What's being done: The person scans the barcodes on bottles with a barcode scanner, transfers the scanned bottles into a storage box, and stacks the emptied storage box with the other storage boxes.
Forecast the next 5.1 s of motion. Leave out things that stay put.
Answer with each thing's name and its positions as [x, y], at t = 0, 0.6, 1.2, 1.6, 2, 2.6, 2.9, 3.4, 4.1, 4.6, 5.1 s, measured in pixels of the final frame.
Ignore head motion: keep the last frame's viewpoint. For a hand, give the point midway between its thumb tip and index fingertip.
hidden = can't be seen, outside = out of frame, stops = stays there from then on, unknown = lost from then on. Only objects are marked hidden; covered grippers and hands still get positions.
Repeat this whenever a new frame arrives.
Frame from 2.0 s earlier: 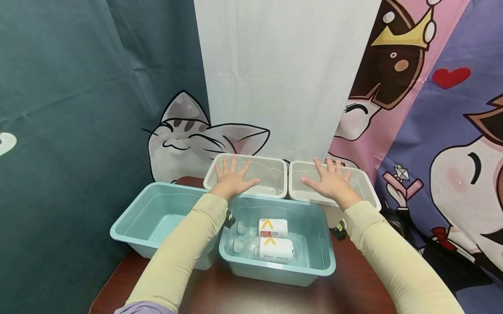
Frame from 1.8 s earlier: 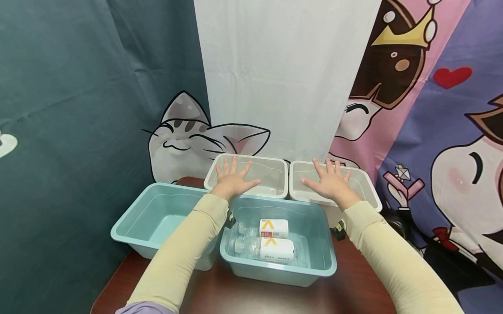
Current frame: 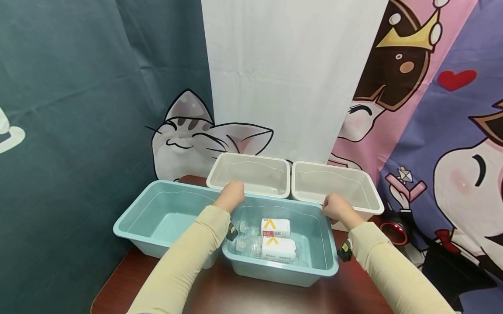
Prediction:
teal plastic storage box: [280, 241] [283, 241] [285, 240] [288, 241] [295, 243] [303, 244] stops
left hand: [240, 197] [242, 194] [246, 191] [247, 192] [252, 193] [257, 194] [260, 194] [266, 199] unknown
right hand: [325, 214] [326, 214] [328, 202] [328, 203] [334, 204] [341, 206] [342, 205] [341, 205] [333, 202] [311, 198] [300, 209]

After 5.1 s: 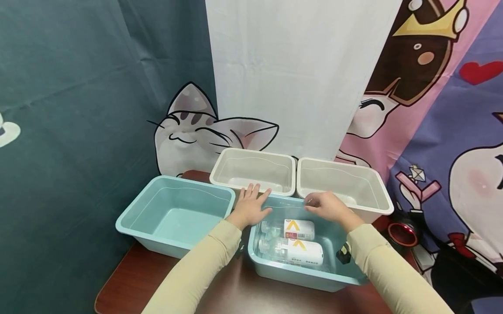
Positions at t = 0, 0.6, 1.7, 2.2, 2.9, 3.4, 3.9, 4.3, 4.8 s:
clear bottle with white and yellow label: [293, 251] [293, 251] [293, 251] [293, 251] [293, 251] [296, 253] [297, 248] [298, 239] [304, 229]
right hand: [305, 208] [300, 221] [298, 228] [293, 232] [287, 246] [287, 251] [289, 245] [294, 238] [296, 227]

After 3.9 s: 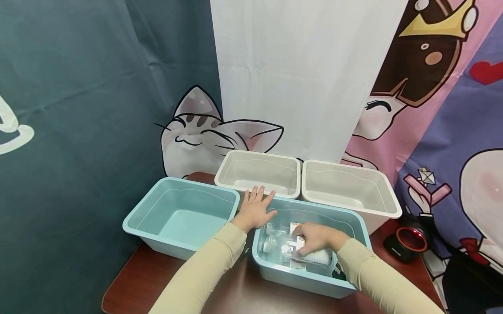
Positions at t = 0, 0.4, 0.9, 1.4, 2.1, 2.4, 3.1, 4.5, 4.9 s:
clear bottle with white and yellow label: [300, 249] [303, 240] [308, 231] [311, 226] [316, 218] [318, 212] [327, 204] [332, 200] [342, 197]
right hand: [294, 248] [299, 241] [300, 229] [304, 215] [308, 210] [313, 204] [324, 195] [328, 189] [339, 186]

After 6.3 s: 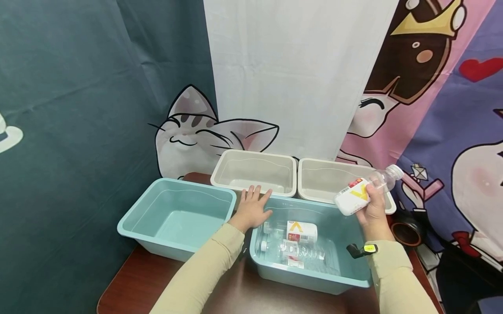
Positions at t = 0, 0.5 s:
clear bottle with white and yellow label: [367, 190] [380, 194]
right hand: [369, 181] [382, 188]

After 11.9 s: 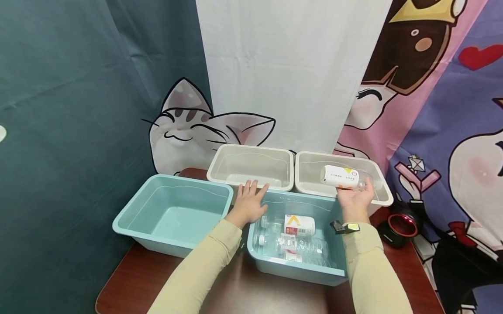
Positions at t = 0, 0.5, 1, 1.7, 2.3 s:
clear bottle with white and yellow label: [349, 179] [346, 175] [322, 183] stops
right hand: [362, 176] [364, 182] [363, 181] [350, 169] [310, 178]

